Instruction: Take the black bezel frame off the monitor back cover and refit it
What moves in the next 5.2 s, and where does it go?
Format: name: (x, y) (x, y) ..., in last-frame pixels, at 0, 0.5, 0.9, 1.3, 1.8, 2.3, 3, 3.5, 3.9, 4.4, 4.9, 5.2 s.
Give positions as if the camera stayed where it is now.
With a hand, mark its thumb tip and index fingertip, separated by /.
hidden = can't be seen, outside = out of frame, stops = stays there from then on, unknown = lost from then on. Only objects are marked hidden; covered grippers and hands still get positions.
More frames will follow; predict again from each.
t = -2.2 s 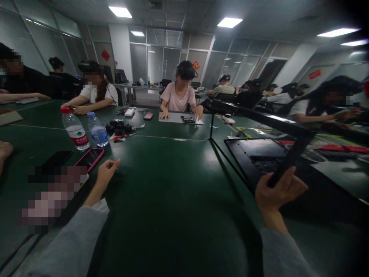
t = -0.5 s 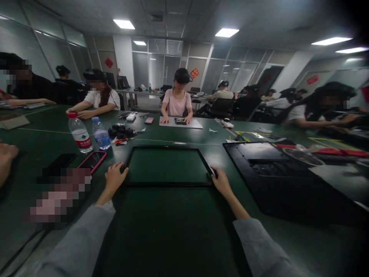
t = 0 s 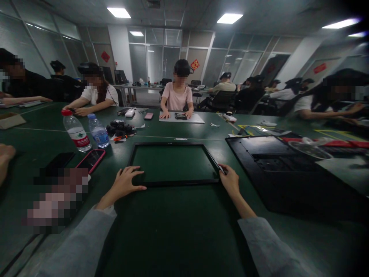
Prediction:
black monitor bezel frame: (172, 163) (169, 159) (169, 158) (170, 154) (173, 149) (176, 140) (175, 153) (176, 155) (176, 155) (174, 156) (172, 151) (172, 153)
black monitor back cover: (283, 169) (283, 169) (283, 169) (283, 169) (261, 165) (234, 159) (175, 156) stops
left hand: (144, 186)/(144, 173) (143, 178)/(139, 175) (143, 176)/(138, 174) (142, 174)/(137, 171) (140, 172)/(137, 169) (138, 169)/(134, 167) (142, 174)/(137, 170) (143, 177)/(140, 172) (143, 178)/(141, 172) (128, 166)/(127, 159) stops
right hand: (220, 171)/(218, 165) (214, 170)/(212, 163) (224, 168)/(227, 156) unknown

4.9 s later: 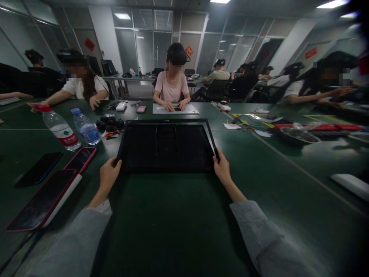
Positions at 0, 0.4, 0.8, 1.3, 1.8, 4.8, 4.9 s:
black monitor bezel frame: (167, 145) (166, 146) (167, 147) (167, 150) (173, 154) (237, 131) (223, 128)
black monitor back cover: (167, 148) (167, 148) (167, 148) (166, 151) (172, 155) (279, 157) (279, 157)
right hand: (213, 156)/(216, 148) (213, 157)/(215, 149) (212, 157)/(213, 150) (213, 159)/(215, 152) (218, 160)/(222, 151) (259, 162)/(281, 151) (250, 161)/(274, 151)

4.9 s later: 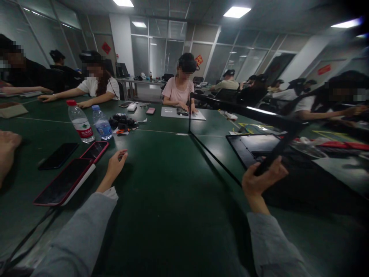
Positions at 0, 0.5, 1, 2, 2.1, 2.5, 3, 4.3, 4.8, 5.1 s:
black monitor bezel frame: (229, 134) (178, 142) (169, 151) (169, 154) (169, 154) (170, 154) (170, 151) (171, 147) (172, 142) (173, 140)
left hand: (127, 154)/(127, 151) (132, 154)/(126, 146) (125, 155)/(126, 153) (127, 158)/(125, 156) (128, 158)/(125, 154) (140, 163)/(139, 158) (144, 167)/(139, 165) (142, 164)/(137, 162) (140, 163)/(136, 160) (140, 162)/(135, 159)
right hand: (253, 166)/(277, 158) (226, 152)/(231, 143) (209, 166)/(211, 156) (212, 161)/(210, 156) (212, 162)/(211, 157) (214, 167)/(212, 159) (214, 164)/(209, 159) unknown

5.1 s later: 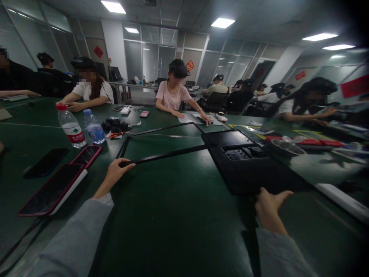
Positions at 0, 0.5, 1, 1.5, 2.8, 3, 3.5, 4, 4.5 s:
black monitor bezel frame: (166, 142) (171, 138) (170, 146) (175, 149) (163, 149) (165, 149) stops
black monitor back cover: hidden (194, 148) (172, 149) (173, 151) (164, 150) stops
left hand: (134, 165)/(129, 162) (134, 164)/(129, 161) (138, 167)/(133, 163) (143, 169)/(142, 165) (138, 171)/(133, 170) (137, 170)/(132, 168) (138, 167)/(133, 165) (138, 167)/(133, 166) (136, 163)/(133, 159)

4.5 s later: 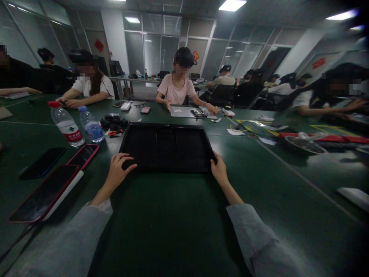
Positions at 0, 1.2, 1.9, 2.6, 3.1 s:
left hand: (134, 164)/(131, 159) (119, 158)/(117, 155) (120, 158)/(117, 155) (117, 161)/(116, 162) (118, 160)/(116, 157)

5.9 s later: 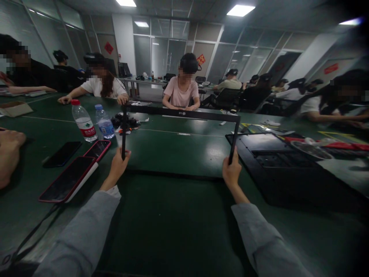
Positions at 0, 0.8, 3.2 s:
black monitor bezel frame: (179, 145) (167, 155) (176, 135)
left hand: (130, 152)/(127, 147) (126, 156)/(125, 155) (141, 159)/(137, 158)
right hand: (228, 156)/(233, 147) (208, 160)/(207, 153) unknown

